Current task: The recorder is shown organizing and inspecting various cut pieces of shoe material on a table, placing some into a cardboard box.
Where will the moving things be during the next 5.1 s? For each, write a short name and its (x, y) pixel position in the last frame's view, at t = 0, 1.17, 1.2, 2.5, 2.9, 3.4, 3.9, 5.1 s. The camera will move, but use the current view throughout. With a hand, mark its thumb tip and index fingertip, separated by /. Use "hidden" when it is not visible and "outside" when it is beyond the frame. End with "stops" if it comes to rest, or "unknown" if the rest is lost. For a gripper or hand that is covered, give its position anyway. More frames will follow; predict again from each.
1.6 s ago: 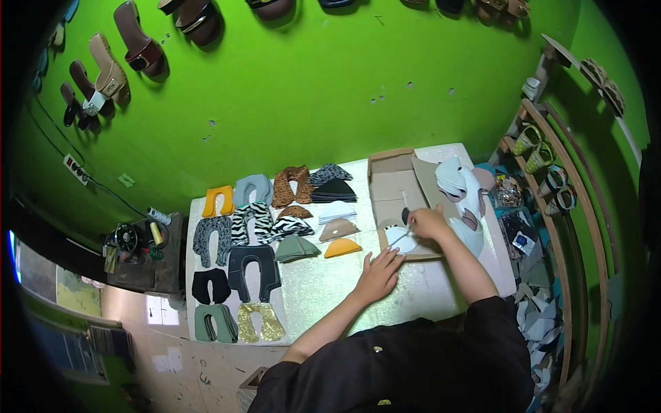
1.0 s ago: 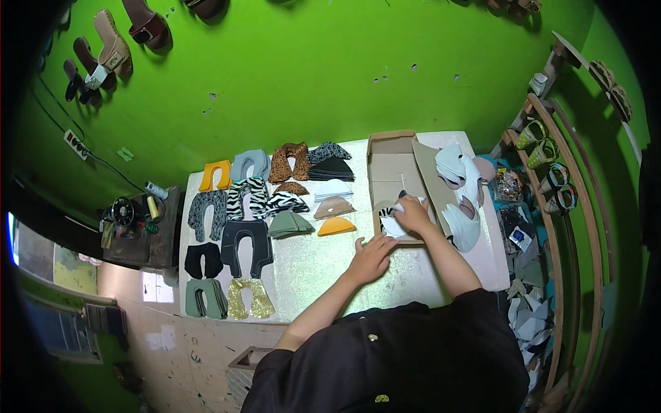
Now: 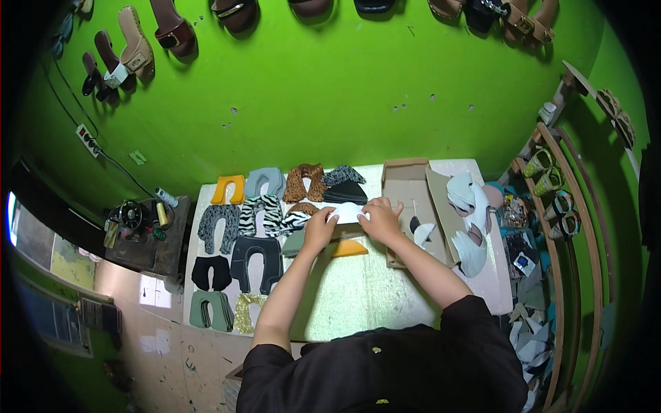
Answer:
brown leopard-print half-moon piece: (415, 224) (415, 222) (415, 224) (384, 253) (378, 271) (323, 257) (304, 204) hidden
white half-moon piece: hidden hidden hidden (408, 279) (400, 272) (349, 259) hidden (334, 204)
left hand: (338, 218)/(334, 212) (388, 249)/(392, 235) (392, 254)/(396, 241) (374, 255)/(376, 249) (367, 273)/(369, 267) (310, 258)/(309, 247) (292, 202)/(294, 191) (333, 206)/(330, 203)
right hand: (361, 219)/(364, 216) (420, 225)/(415, 213) (421, 227)/(417, 217) (399, 270)/(401, 249) (394, 272)/(391, 264) (342, 259)/(347, 261) (320, 202)/(324, 203) (344, 212)/(346, 200)

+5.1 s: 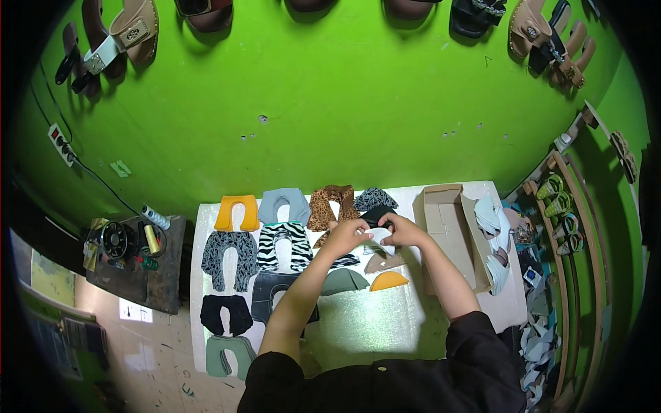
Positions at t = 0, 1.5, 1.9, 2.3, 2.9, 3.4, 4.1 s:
white half-moon piece: hidden (427, 237) (427, 237) (425, 237) (433, 220) (392, 224) (380, 239)
left hand: (372, 236)/(366, 232) (368, 239)/(367, 229) (372, 251)/(364, 235) (372, 252)/(361, 235) (397, 244)/(388, 226) (383, 234)/(378, 233) (367, 248)/(365, 233)
right hand: (383, 242)/(383, 228) (391, 242)/(395, 239) (392, 238)/(395, 231) (429, 236)/(438, 230) (429, 226)/(441, 213) (410, 225)/(409, 223) (397, 242)/(394, 237)

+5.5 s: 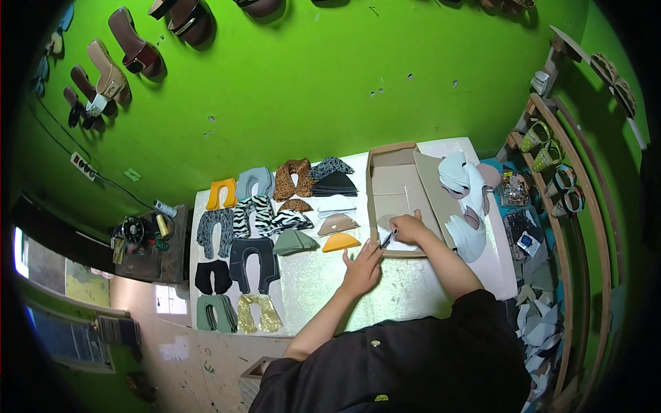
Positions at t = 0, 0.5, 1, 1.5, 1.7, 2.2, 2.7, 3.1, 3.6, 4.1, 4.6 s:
zebra-print half-moon piece: (389, 239) (405, 204) (419, 208) (371, 256) (378, 246) (327, 207) (279, 208) (290, 220) stops
glossy tan half-moon piece: (403, 245) (404, 225) (406, 232) (354, 264) (340, 260) (331, 263) (303, 262) (287, 264) (282, 258) (310, 279) (301, 267)
left hand: (377, 269)/(383, 251) (391, 251)/(384, 234) (386, 248)/(381, 237) (342, 260)/(357, 254) (318, 262)/(332, 258) (315, 261)/(324, 262) (289, 264)/(298, 262) (272, 267)/(282, 266) (273, 264)/(276, 256) (302, 271)/(313, 269) (286, 263)/(291, 263)
right hand: (399, 241)/(395, 231) (415, 215)/(412, 209) (425, 223)/(420, 217) (382, 264)/(378, 255) (393, 248)/(390, 242) (341, 202)/(341, 198) (288, 203)/(292, 202) (296, 211)/(301, 211) (285, 253)/(280, 236) (322, 276)/(318, 273) (331, 292)/(328, 290)

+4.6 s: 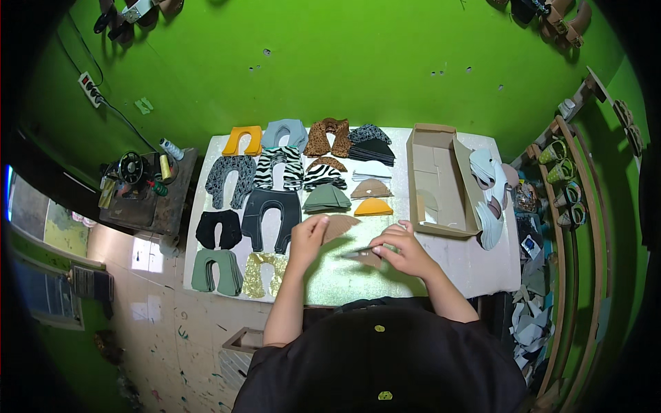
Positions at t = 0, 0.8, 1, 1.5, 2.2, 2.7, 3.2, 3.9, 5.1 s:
glossy tan half-moon piece: (339, 225) (360, 231) (360, 238) (366, 236) (365, 189) (373, 188) stops
glossy tan half-moon piece: (366, 256) (363, 235) (362, 241) (367, 238) (364, 192) hidden hidden hidden hidden
sage green half-moon piece: (427, 201) (427, 201) (427, 201) (427, 201) (427, 201) (427, 201) (427, 201) (431, 208) (312, 204)
left hand: (323, 218)/(326, 220) (358, 238)/(355, 229) (358, 247)/(357, 237) (361, 241)/(360, 234) (351, 241)/(348, 231) (390, 242)/(395, 226) (408, 243)/(423, 226) (404, 230)/(406, 215) (304, 207)/(303, 207)
right hand: (376, 254)/(373, 252) (367, 235)/(369, 232) (369, 241)/(368, 236) (373, 233)/(370, 228) (376, 192)/(374, 181) (428, 188)/(428, 179) (422, 212)/(428, 201) (432, 207)/(430, 203) (324, 203)/(329, 199)

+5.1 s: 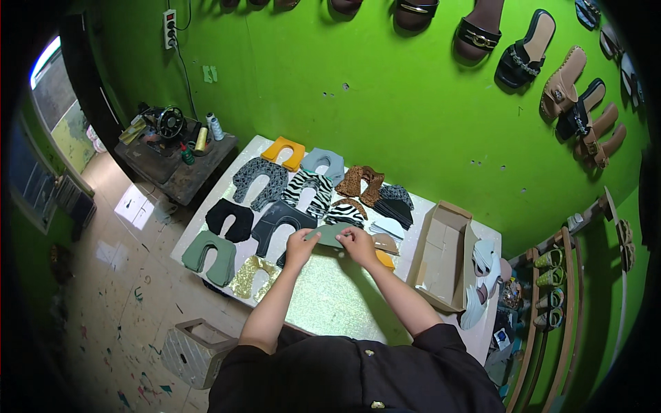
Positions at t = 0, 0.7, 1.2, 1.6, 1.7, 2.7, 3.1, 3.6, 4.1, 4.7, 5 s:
sage green half-moon piece: (329, 234) (344, 233) stops
glossy tan half-moon piece: hidden hidden hidden (415, 282) (413, 281) (417, 293) (414, 290) (394, 252) (377, 243) (386, 242) (386, 242)
left hand: (320, 234)/(319, 234) (333, 232)/(326, 227) (355, 251)/(350, 237) (407, 305)/(419, 289) (406, 306)/(418, 291) (421, 284)/(421, 271) (405, 287)/(403, 286) (384, 245)/(380, 243) (371, 233)/(365, 234) (412, 265)/(414, 254) (418, 303)/(421, 297)
right hand: (339, 238)/(345, 236) (355, 235)/(360, 233) (419, 251)/(423, 244) (418, 292)/(421, 281) (414, 292)/(417, 281) (432, 296)/(414, 283) (433, 292)/(420, 288) (423, 277)/(428, 269) (453, 296)/(461, 289) (479, 302)/(486, 296) (481, 311)/(491, 304)

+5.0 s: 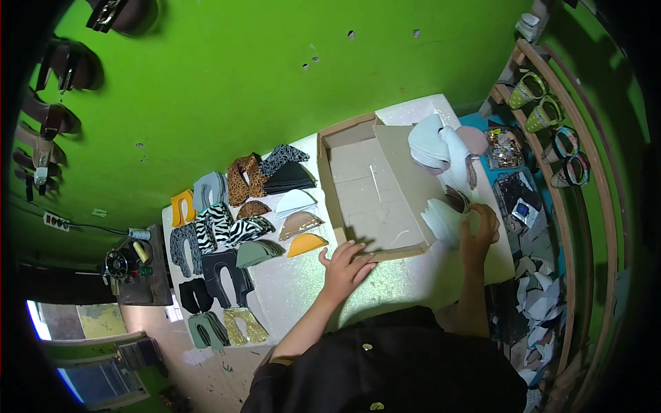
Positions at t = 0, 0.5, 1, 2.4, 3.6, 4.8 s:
stack of mauve shoe uppers with white backing: (447, 222) (448, 211) (449, 214) (471, 233) (432, 250) (437, 255)
left hand: (372, 266)/(371, 257) (371, 258)/(370, 251) (392, 267)/(389, 251) (458, 251)/(462, 239) (420, 269)/(418, 266) (424, 275)/(423, 269)
right hand: (465, 223)/(472, 208) (440, 242)/(453, 216) (446, 252)/(467, 227) (486, 251)/(487, 236) (443, 267)/(452, 248) (443, 273)/(450, 259)

